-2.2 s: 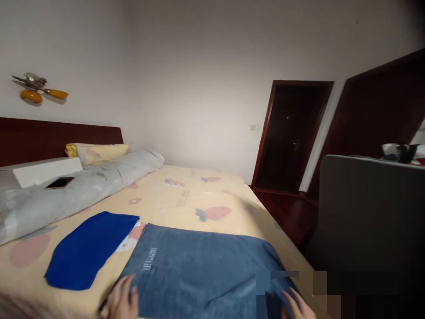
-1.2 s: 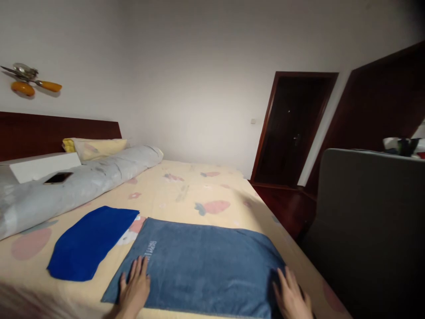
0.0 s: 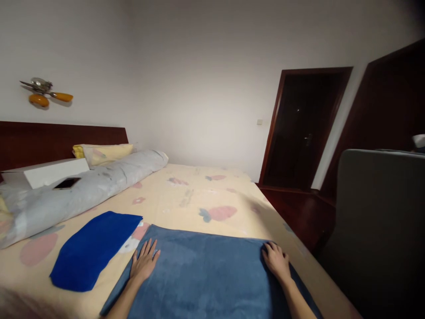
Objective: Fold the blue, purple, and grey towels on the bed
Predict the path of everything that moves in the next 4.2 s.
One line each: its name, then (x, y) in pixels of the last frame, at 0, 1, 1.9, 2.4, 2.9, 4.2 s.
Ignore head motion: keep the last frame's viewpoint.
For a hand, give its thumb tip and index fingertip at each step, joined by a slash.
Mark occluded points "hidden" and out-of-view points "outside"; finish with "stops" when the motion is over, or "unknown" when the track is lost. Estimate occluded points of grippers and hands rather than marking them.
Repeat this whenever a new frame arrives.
left hand: (159, 251)/(156, 240) (169, 234)/(165, 226) (204, 271)/(207, 255) (143, 292)/(141, 271) (144, 290)/(148, 269) (147, 291)/(150, 270)
right hand: (265, 250)/(265, 244) (244, 247)/(247, 238) (210, 275)/(209, 259) outside/(271, 301) unknown

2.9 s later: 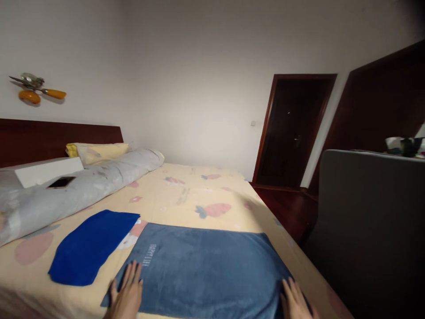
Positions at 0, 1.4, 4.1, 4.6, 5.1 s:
grey-blue towel with white lettering: (206, 266) (204, 265) (203, 263) (200, 262) (204, 251)
left hand: (143, 282)/(146, 263) (147, 283)/(148, 264) (213, 241)/(211, 234) (212, 227)/(209, 223) (196, 199)/(197, 199)

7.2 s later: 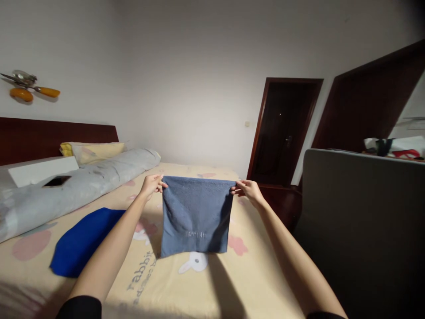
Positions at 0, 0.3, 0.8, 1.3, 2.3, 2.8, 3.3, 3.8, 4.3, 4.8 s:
grey-blue towel with white lettering: (197, 215) (197, 205) (198, 215) (197, 248) stops
left hand: (166, 174)/(164, 179) (169, 167)/(167, 173) (168, 218)/(163, 224) unknown
right hand: (234, 179)/(236, 186) (232, 171)/(231, 177) (235, 222)/(232, 225) (237, 283)/(234, 287) (204, 278)/(209, 260) (208, 267)/(209, 253) (211, 260)/(216, 248) (196, 252)/(191, 240) (213, 237)/(215, 229) (201, 231)/(203, 225)

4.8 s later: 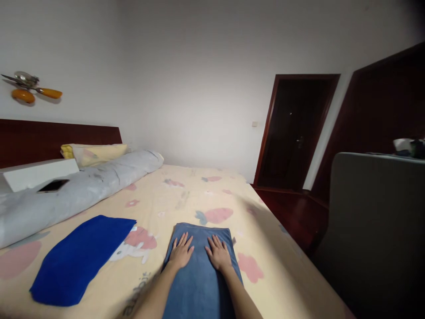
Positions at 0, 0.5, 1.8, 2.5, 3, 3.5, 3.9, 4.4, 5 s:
grey-blue towel with white lettering: (201, 269) (200, 265) (200, 271) (201, 273) (201, 275) (201, 275) (200, 274) (200, 277) (198, 277)
left hand: (192, 247)/(192, 237) (185, 246)/(181, 230) (174, 260)/(172, 247) (167, 301)/(170, 279) (140, 316)/(158, 303) outside/(161, 314) (145, 317)/(164, 305) outside (152, 305)/(154, 296)
right hand: (206, 247)/(208, 238) (217, 243)/(223, 234) (233, 258)/(226, 244) (225, 317)/(224, 289) unknown

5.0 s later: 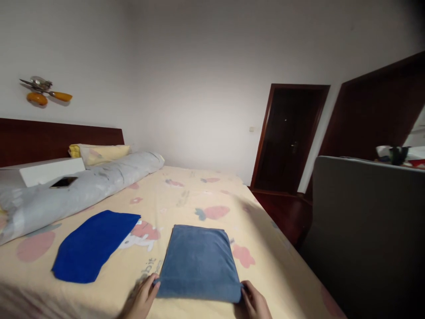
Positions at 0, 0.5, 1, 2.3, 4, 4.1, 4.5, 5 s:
left hand: (158, 284)/(159, 278) (176, 294)/(190, 277) (172, 302)/(180, 278) unknown
right hand: (240, 286)/(236, 294) (223, 296)/(219, 280) (225, 308)/(223, 283) (239, 286)/(235, 284) (236, 287)/(236, 291) (235, 284)/(235, 287) (230, 276)/(225, 265) (219, 290)/(211, 269)

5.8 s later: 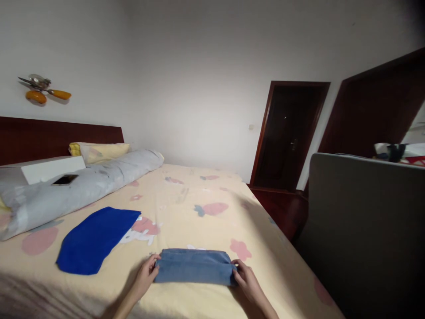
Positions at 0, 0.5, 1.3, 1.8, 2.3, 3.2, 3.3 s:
grey-blue towel with white lettering: (195, 267) (196, 264) (195, 257) (195, 247) stops
left hand: (157, 266)/(161, 262) (184, 278)/(194, 260) (164, 257)/(169, 249) (166, 245)/(173, 237) (192, 255)/(199, 238) (173, 253)/(176, 237) (172, 253)/(175, 237)
right hand: (233, 269)/(229, 267) (204, 278)/(197, 258) unknown

